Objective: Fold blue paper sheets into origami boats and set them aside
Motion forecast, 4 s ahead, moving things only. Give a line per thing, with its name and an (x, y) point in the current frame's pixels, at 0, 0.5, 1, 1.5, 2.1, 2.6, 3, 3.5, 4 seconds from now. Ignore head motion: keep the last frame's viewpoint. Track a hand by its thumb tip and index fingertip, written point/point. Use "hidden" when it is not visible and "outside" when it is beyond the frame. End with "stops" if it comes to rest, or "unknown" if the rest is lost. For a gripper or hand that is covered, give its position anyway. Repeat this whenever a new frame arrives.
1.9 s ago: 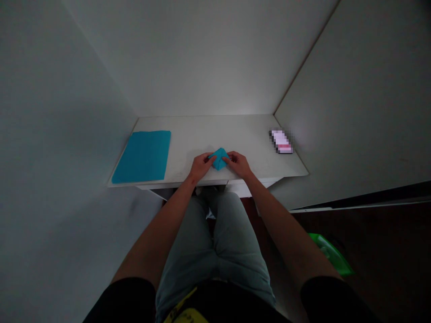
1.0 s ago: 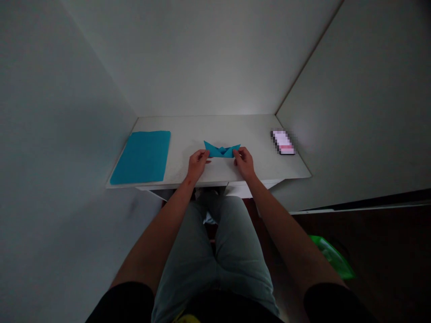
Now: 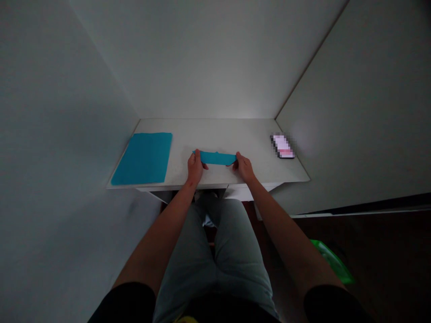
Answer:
blue origami paper boat: (218, 159) (215, 157) (216, 162) (218, 162) (221, 158) (222, 157) (256, 134) (267, 126) (268, 126)
left hand: (198, 147)/(202, 158) (190, 147)/(197, 152) (199, 159)/(197, 156) (189, 163)/(192, 162) (191, 162)/(192, 162) (192, 162)/(192, 163) (194, 163)/(193, 163) stops
right hand: (237, 151)/(232, 166) (236, 152)/(229, 160) (229, 158)/(227, 155) (232, 169)/(228, 167) (220, 170)/(214, 164) (225, 151)/(224, 152) (258, 127)/(257, 127) (271, 116)/(269, 117) (245, 135)/(243, 136)

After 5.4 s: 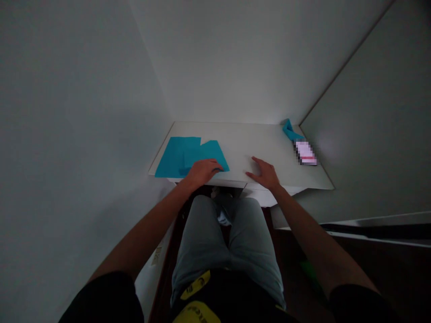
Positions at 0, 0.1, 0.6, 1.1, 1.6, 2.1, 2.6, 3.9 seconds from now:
blue origami paper sheet: (204, 156) (220, 156) (239, 171) (239, 174) (240, 160) (238, 166) (240, 168) (238, 170)
left hand: (219, 170)/(223, 171) (233, 177)/(238, 178) (233, 197)/(237, 173) (217, 185)/(225, 171) (224, 167)/(219, 157) (226, 178)/(231, 167) (225, 175)/(228, 170) (236, 183)/(238, 168)
right hand: (247, 172)/(251, 157) (247, 176)/(250, 157) (258, 182)/(250, 175) (257, 181)/(252, 175) (257, 167)/(263, 155) (250, 179)/(247, 168) (259, 179)/(253, 174) (243, 184)/(239, 168)

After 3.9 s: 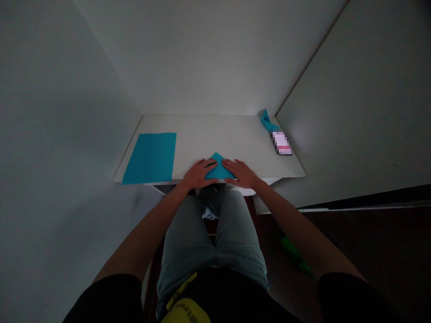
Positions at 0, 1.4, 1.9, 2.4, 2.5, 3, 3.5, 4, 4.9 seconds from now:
blue origami paper sheet: (218, 167) (218, 169) (216, 163) (217, 169) (217, 171) (218, 174) (219, 169) (221, 173) (221, 179)
left hand: (217, 180)/(219, 164) (203, 179)/(207, 173) (200, 158)/(198, 158) (198, 173)/(203, 166) (198, 179)/(203, 168) (201, 173)/(203, 170) (203, 170)/(200, 162) (201, 174)/(210, 169) (206, 176)/(209, 173)
right hand: (224, 180)/(220, 164) (232, 177)/(229, 172) (232, 158)/(233, 159) (236, 171)/(226, 167) (237, 174)/(228, 168) (232, 172)/(229, 171) (230, 165)/(230, 158) (237, 173)/(231, 168) (234, 177)/(234, 171)

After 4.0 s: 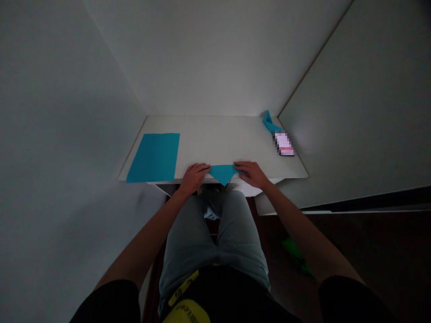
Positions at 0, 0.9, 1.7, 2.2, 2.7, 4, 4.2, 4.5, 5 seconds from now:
blue origami paper sheet: (224, 173) (224, 179) (221, 167) (222, 169) (224, 164) (223, 164) (224, 164) (225, 162) (228, 157)
left hand: (203, 174)/(212, 169) (208, 176)/(211, 173) (210, 178)/(209, 168) (208, 175)/(210, 175) (211, 171)/(210, 165) (212, 169)/(210, 165) (212, 167)/(210, 165) (211, 166)/(210, 167) (213, 170)/(211, 168)
right hand: (239, 174)/(233, 169) (236, 178)/(236, 172) (235, 177)/(233, 167) (237, 176)/(235, 174) (234, 173)/(234, 167) (231, 171)/(232, 169) (229, 171)/(232, 167) (230, 168)/(236, 159) (227, 157)/(233, 150)

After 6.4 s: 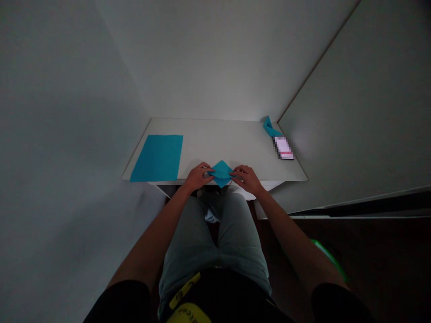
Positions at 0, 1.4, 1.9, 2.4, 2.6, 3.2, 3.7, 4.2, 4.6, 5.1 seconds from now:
blue origami paper sheet: (222, 173) (223, 161) (222, 166) (223, 166) (224, 169) (224, 171) (218, 154) (224, 159) (227, 161) (219, 159)
left hand: (214, 176)/(216, 172) (214, 162)/(215, 160) (212, 166)/(215, 162) (209, 164)/(216, 160) (210, 169)/(218, 168) (218, 180)/(218, 171) (213, 155)/(211, 155) (220, 162)/(217, 153) (221, 166)/(219, 153) (212, 159)/(215, 156)
right hand: (231, 177)/(229, 174) (231, 162)/(230, 159) (231, 164)/(229, 162) (235, 163)/(232, 162) (238, 164)/(233, 164) (238, 174)/(234, 167) (225, 162)/(223, 158) (223, 162)/(223, 161) (225, 161)/(223, 154) (223, 163)/(221, 156)

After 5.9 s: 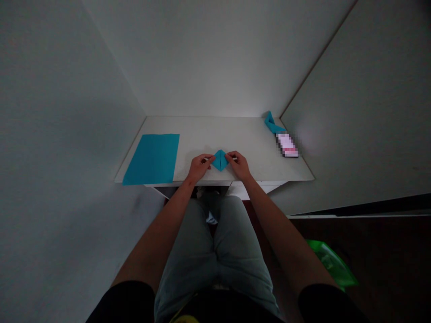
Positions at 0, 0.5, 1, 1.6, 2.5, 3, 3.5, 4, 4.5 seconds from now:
blue origami paper sheet: (220, 161) (222, 157) (222, 160) (220, 158) (215, 156) (217, 162) (251, 134) (263, 124) (263, 124)
left hand: (216, 157)/(214, 158) (211, 153)/(208, 153) (224, 172)/(218, 154) (217, 157)/(214, 157) (194, 145)/(199, 153) (197, 146)/(203, 155) (204, 148)/(208, 155) (209, 150)/(210, 157) (198, 158)/(196, 159)
right hand: (226, 155)/(226, 157) (233, 150)/(233, 152) (233, 150)/(235, 151) (226, 157)/(231, 155) (229, 154)/(228, 152) (232, 171)/(229, 166) (262, 146)/(258, 145) (262, 139)/(267, 129) (236, 160)/(237, 154)

